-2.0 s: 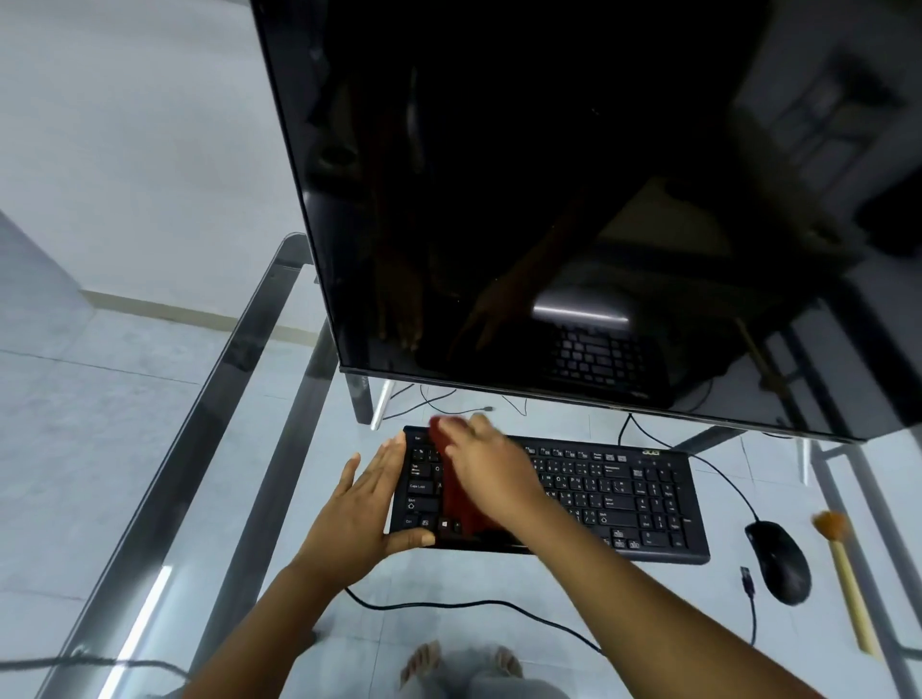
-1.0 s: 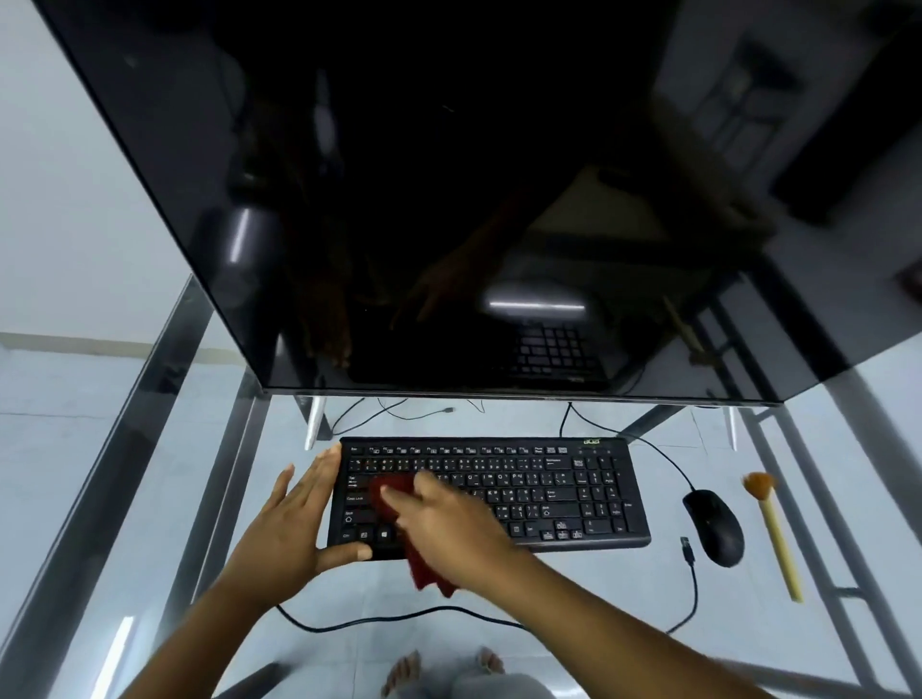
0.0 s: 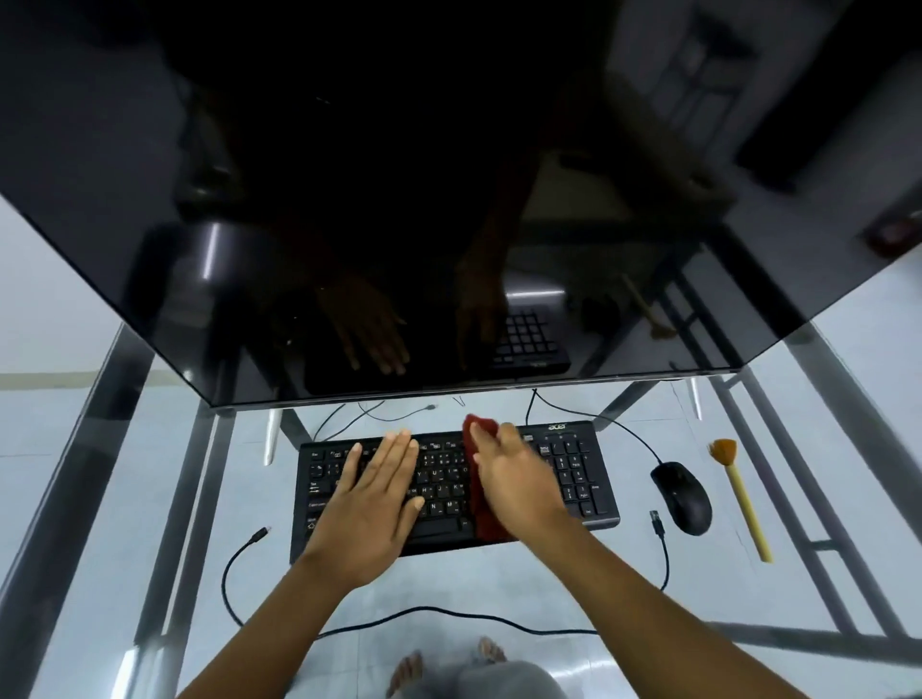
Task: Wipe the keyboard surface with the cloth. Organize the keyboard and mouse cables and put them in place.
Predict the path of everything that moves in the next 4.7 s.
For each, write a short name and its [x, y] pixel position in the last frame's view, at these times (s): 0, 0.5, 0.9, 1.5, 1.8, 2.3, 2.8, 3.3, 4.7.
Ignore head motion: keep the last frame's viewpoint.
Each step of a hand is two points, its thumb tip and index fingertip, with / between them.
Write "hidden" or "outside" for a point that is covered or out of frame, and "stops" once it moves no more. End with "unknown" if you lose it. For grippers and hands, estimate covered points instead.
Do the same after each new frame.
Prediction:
dark red cloth: [478, 484] [489, 510] [524, 515] [534, 506] [527, 530] [691, 467] [780, 493] [803, 503] [803, 503]
black keyboard: [452, 490] [452, 490] [452, 490] [452, 490] [452, 490] [452, 490] [452, 490] [452, 490] [455, 438]
left hand: [418, 494]/[411, 444] [431, 502]/[421, 451] [432, 500]/[420, 452] [446, 497]/[429, 448] [513, 467]/[502, 429] [607, 466]/[577, 433] [699, 468]/[671, 430] [643, 453]/[599, 406] [375, 485]/[309, 427]
right hand: [479, 454]/[474, 419] [490, 503]/[477, 461] [516, 497]/[501, 457] [535, 487]/[523, 451] [533, 508]/[528, 456] [715, 443]/[707, 405] [801, 468]/[792, 440] [679, 471]/[680, 427] [552, 473]/[578, 413]

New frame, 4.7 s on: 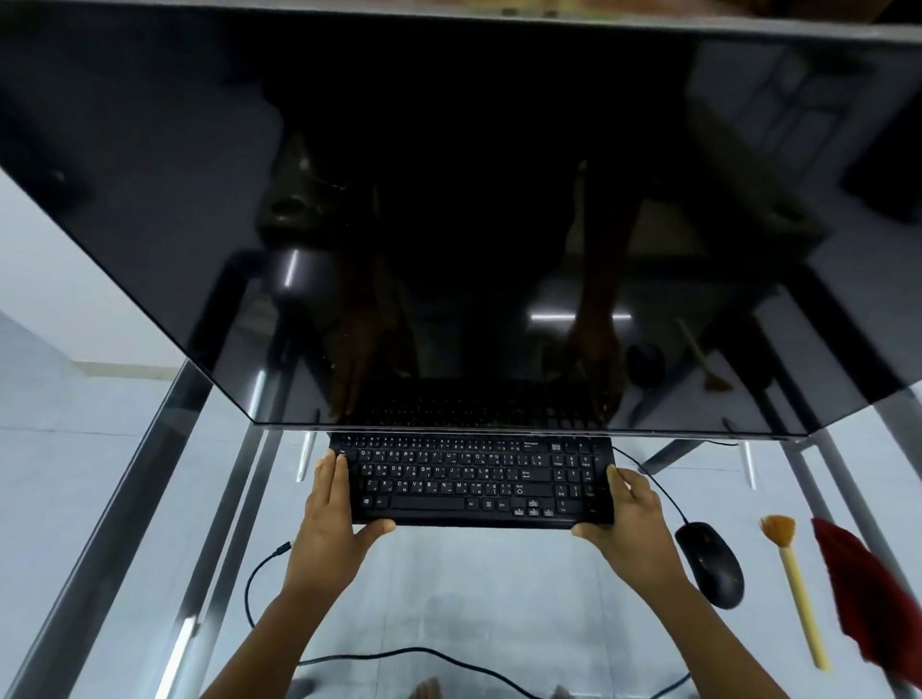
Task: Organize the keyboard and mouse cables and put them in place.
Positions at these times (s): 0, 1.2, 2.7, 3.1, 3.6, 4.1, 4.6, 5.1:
black wired mouse: [710, 564] [687, 548] [716, 466] [716, 479] stops
black USB cable: [425, 650] [425, 650] [425, 650] [425, 650] [459, 619] [553, 573] [612, 245] [587, 339]
left hand: [393, 516]/[338, 452] [408, 510]/[367, 471] [431, 515]/[397, 474] [309, 584]/[284, 538] [284, 515]/[278, 533] [540, 408]/[518, 482] unknown
right hand: [574, 528]/[609, 467] [653, 530]/[671, 495] [671, 515]/[682, 480] [523, 531]/[519, 491] [439, 510]/[437, 466] [478, 454]/[479, 536] [863, 420]/[773, 458] outside

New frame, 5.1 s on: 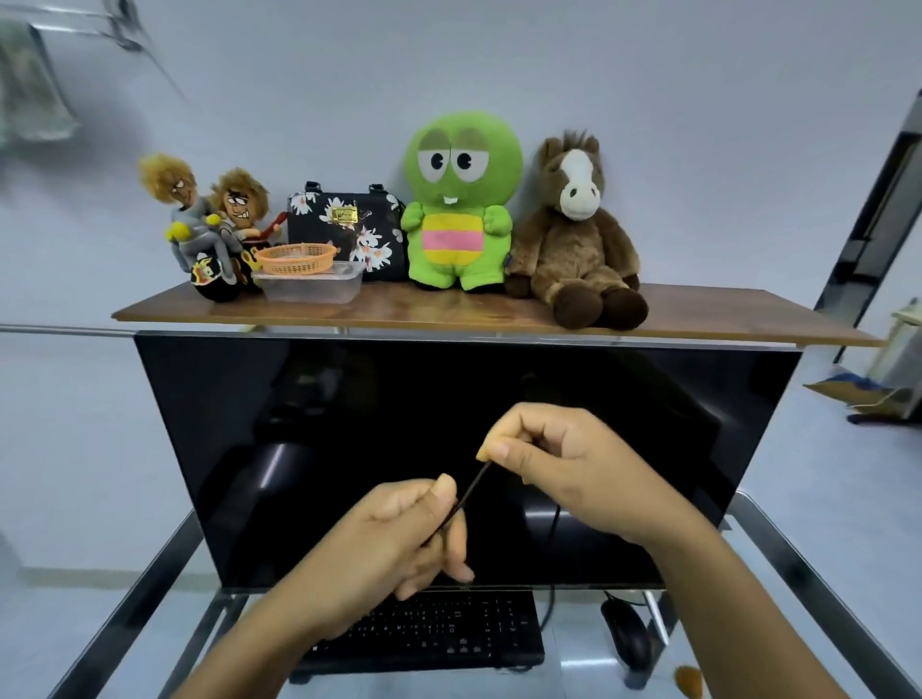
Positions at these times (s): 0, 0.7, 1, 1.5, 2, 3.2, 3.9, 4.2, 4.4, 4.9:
black USB cable: [470, 487] [462, 484] [414, 423] [474, 490] [463, 448] [574, 596] [572, 628] [564, 623] [560, 624] [568, 622]
left hand: [458, 474]/[462, 553] [460, 454]/[465, 521] [392, 362]/[434, 381] [466, 451]/[478, 529] [434, 420]/[466, 468] [560, 579]/[558, 584] [569, 674]/[549, 648] [570, 674]/[541, 645] [572, 664]/[542, 642] [672, 675]/[654, 668]
right hand: [488, 441]/[482, 458] [499, 431]/[492, 438] [457, 498]/[439, 495] [494, 435]/[487, 427] [481, 467]/[464, 446] [591, 585]/[581, 589] [589, 613]/[590, 626] [586, 615]/[582, 610] [587, 630]/[583, 622] [738, 658]/[728, 646]

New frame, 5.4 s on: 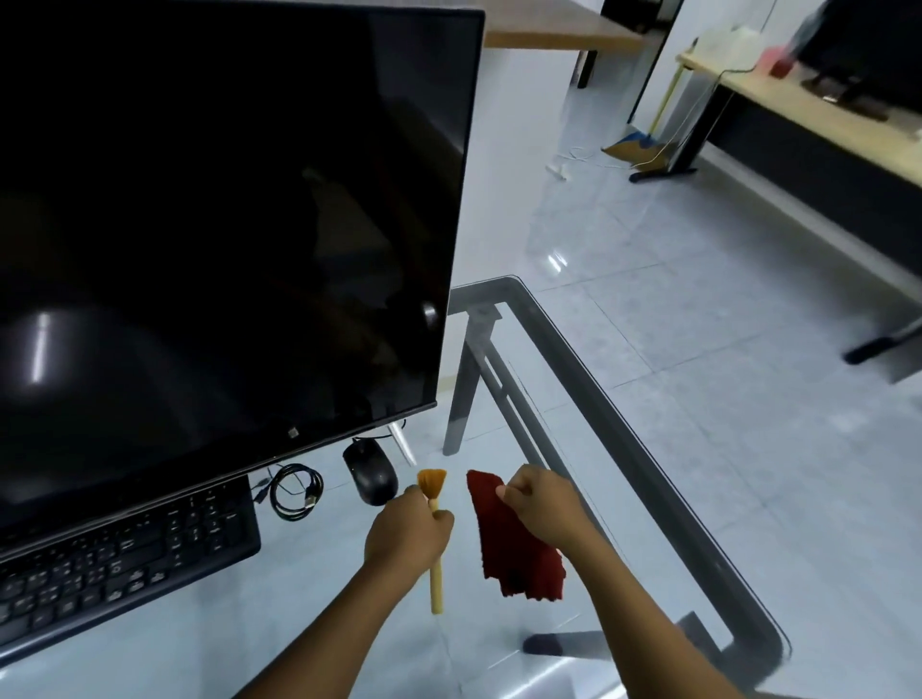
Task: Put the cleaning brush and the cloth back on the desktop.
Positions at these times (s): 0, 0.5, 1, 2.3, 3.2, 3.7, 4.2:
dark red cloth: [511, 540] [509, 540] [495, 546] outside outside outside outside
yellow cleaning brush: [435, 542] [424, 528] [410, 538] outside outside outside outside
left hand: [438, 505]/[428, 511] [428, 491]/[420, 507] [418, 498]/[410, 513] outside outside outside/[329, 10] outside/[324, 11]
right hand: [502, 484]/[520, 499] [523, 482]/[527, 511] [498, 486]/[501, 493] outside outside outside outside

